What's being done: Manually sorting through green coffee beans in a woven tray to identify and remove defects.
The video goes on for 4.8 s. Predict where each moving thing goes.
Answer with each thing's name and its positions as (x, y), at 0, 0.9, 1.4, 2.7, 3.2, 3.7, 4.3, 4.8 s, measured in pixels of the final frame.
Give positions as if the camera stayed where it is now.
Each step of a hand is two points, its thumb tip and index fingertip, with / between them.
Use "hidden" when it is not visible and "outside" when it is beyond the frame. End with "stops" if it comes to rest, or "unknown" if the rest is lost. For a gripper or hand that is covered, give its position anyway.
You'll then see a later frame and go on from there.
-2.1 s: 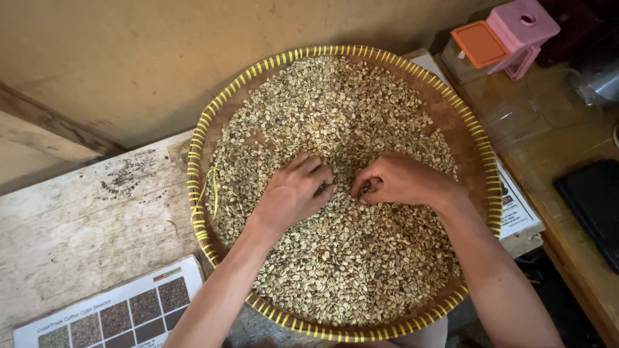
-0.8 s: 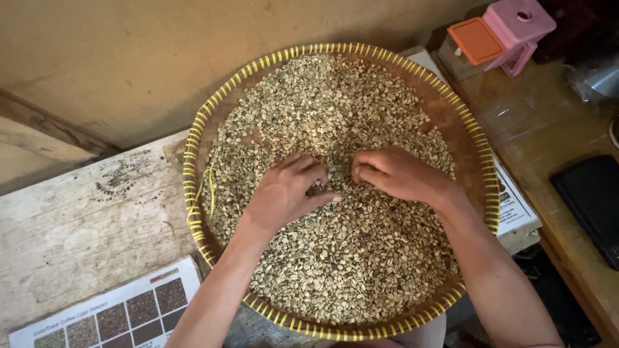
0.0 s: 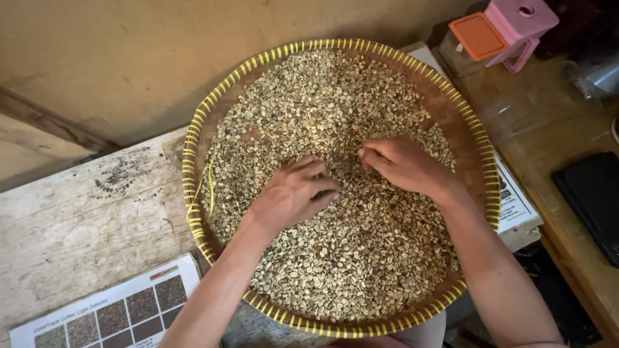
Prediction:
left hand: (339, 198)/(338, 192) (334, 205)/(337, 200) (344, 212)/(344, 209) (328, 174)/(330, 171) (334, 198)/(339, 194) (308, 172)/(319, 171) (328, 193)/(329, 188) (322, 180)/(318, 180)
right hand: (367, 152)/(357, 145) (365, 159)/(360, 170) (372, 159)/(364, 171) (342, 167)/(329, 172) (361, 161)/(347, 169) (360, 201)/(350, 186) (350, 199)/(348, 190) (342, 202)/(337, 194)

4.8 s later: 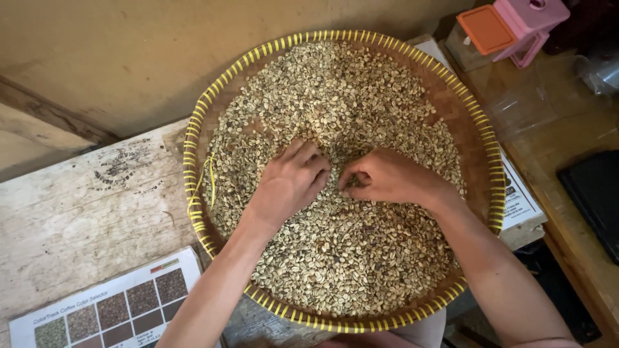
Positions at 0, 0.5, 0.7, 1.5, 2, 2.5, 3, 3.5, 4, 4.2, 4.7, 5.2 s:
left hand: (325, 174)/(322, 173) (323, 173)/(320, 171) (323, 177)/(320, 169) (318, 171)/(316, 163) (332, 171)/(335, 163) (323, 165)/(325, 160) (319, 167)/(327, 162) (325, 169)/(335, 162) (311, 166)/(323, 161) (311, 165)/(323, 162) (314, 165)/(325, 161) (334, 171)/(343, 160)
right hand: (346, 196)/(341, 188) (350, 190)/(345, 184) (354, 166)/(348, 159) (375, 121)/(369, 133) (360, 148)/(355, 142) (355, 157)/(348, 151) (346, 163)/(339, 154) (359, 145)/(354, 144) (368, 139)/(359, 139) (376, 138)/(361, 142) (372, 125)/(354, 137) (378, 124)/(364, 129)

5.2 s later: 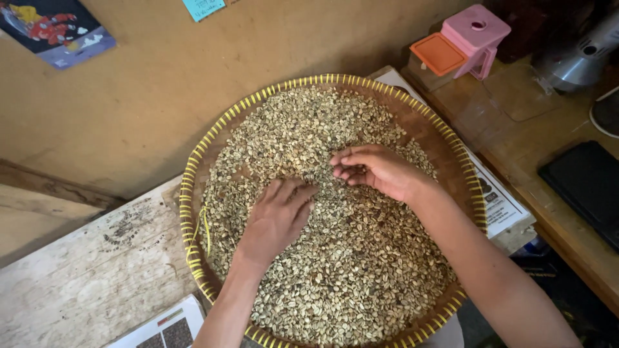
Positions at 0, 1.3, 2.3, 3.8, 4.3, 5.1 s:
clear plastic cup: (517, 96) (517, 96) (517, 96) (494, 114) (489, 123) (485, 130)
left hand: (311, 205)/(317, 194) (298, 202)/(298, 196) (301, 205)/(303, 195) (302, 210)/(300, 201) (301, 208)/(304, 198) (299, 207)/(302, 196)
right hand: (344, 157)/(334, 163) (326, 175)/(334, 179) (420, 151)/(440, 171) (530, 102)/(498, 104) (505, 116)/(495, 108) (497, 125)/(490, 115)

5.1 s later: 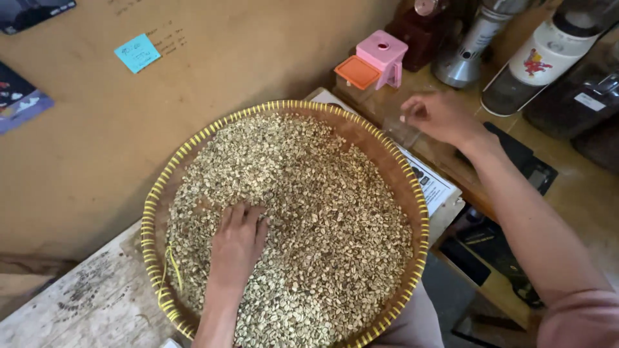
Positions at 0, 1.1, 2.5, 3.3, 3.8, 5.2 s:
pile of green coffee beans: (285, 232) (281, 235) (273, 238) (270, 239) (277, 238) (280, 239)
left hand: (261, 220)/(261, 210) (240, 219)/(230, 200) (235, 215)/(227, 199) (256, 208)/(255, 206) (295, 246)/(263, 206) (239, 218)/(230, 209)
right hand: (407, 120)/(402, 113) (258, 226)/(250, 194) (240, 160)/(231, 150) (276, 277)/(257, 251) (298, 201)/(262, 190) (287, 237)/(263, 224)

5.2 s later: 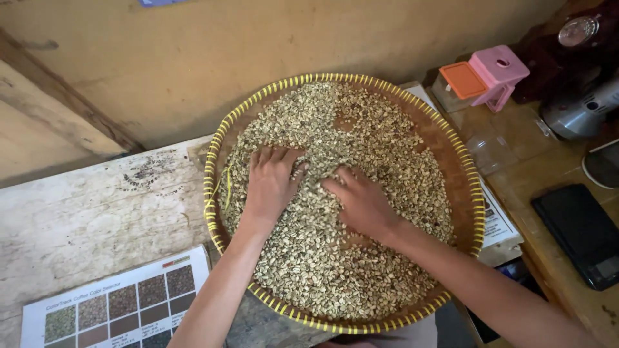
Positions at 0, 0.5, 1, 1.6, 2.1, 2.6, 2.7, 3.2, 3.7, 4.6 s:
left hand: (307, 169)/(303, 157) (294, 161)/(273, 149) (356, 223)/(333, 159) (302, 186)/(328, 172) (303, 199)/(309, 174) (325, 242)/(301, 176) (295, 218)/(293, 162) (296, 198)/(298, 148) (343, 248)/(351, 182) (314, 185)/(317, 130)
right hand: (339, 206)/(323, 185) (374, 210)/(354, 199) (358, 175)/(350, 148) (382, 195)/(354, 173) (365, 241)/(360, 199) (349, 188)/(345, 147) (343, 184)/(340, 146) (361, 217)/(345, 172) (364, 234)/(371, 178) (355, 185)/(353, 128)

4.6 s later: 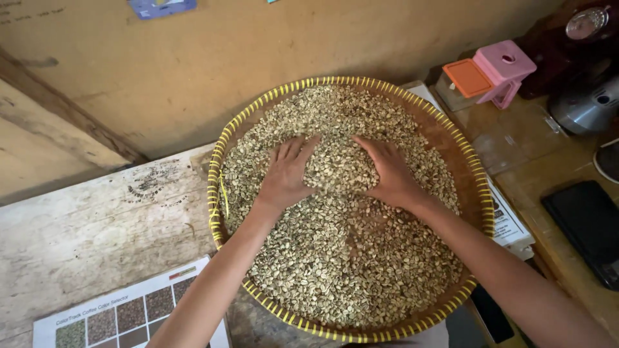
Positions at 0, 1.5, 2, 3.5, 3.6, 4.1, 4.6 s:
left hand: (317, 192)/(318, 137) (355, 213)/(343, 171) (308, 184)/(311, 147) (310, 159)/(275, 142) (300, 155)/(273, 140) (327, 164)/(318, 145) (355, 202)/(355, 177)
right hand: (358, 191)/(355, 133) (374, 192)/(361, 151) (356, 213)/(329, 179) (345, 140)/(344, 112) (331, 141)/(328, 114) (333, 234)/(326, 191) (376, 196)/(366, 164)

